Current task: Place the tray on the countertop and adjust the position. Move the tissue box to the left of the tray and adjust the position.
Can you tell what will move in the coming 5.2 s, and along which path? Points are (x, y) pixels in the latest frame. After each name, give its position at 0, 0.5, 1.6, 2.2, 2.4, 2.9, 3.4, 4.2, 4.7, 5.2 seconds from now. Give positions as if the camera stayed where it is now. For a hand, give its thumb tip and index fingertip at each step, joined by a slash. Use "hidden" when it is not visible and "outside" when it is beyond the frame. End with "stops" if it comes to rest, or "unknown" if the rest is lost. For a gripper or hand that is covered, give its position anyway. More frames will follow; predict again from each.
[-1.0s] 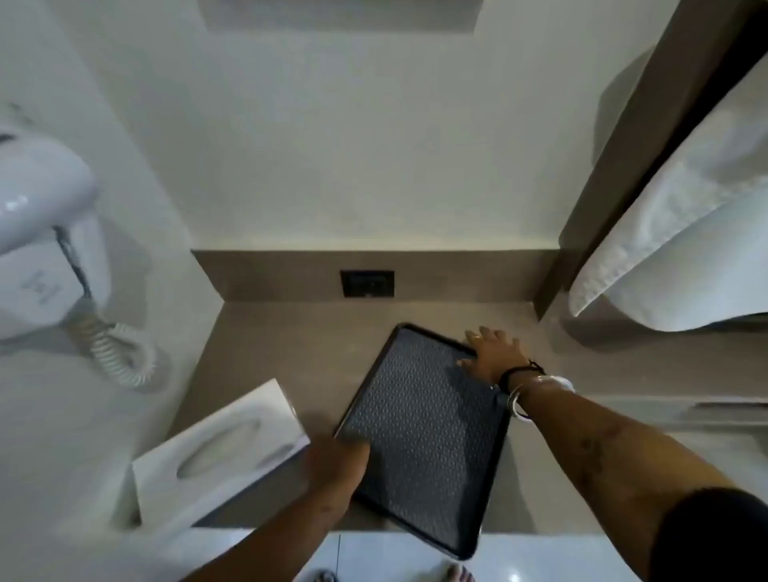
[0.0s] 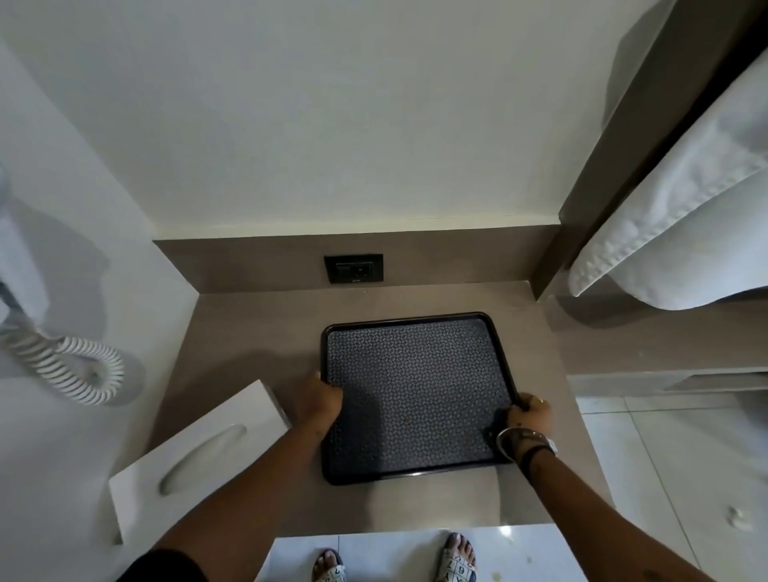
black textured tray: (418, 394) (413, 397) (401, 342) stops
white tissue box: (202, 462) (202, 462) (202, 462) (202, 462) (202, 462) (206, 457) (201, 361) (191, 362) (191, 335) (189, 336)
left hand: (335, 388)/(337, 392) (353, 406)/(328, 392) (387, 445)/(364, 402) (349, 437)/(323, 373) (274, 482)/(245, 394) (221, 506)/(202, 413) (240, 369)/(178, 342) (245, 406)/(215, 360) (239, 372)/(214, 332) (238, 371)/(208, 334)
right hand: (515, 416)/(507, 404) (494, 419)/(517, 408) (406, 423)/(426, 386) (369, 477)/(373, 421) (340, 502)/(345, 444) (321, 507)/(338, 447) (326, 497)/(335, 444) stops

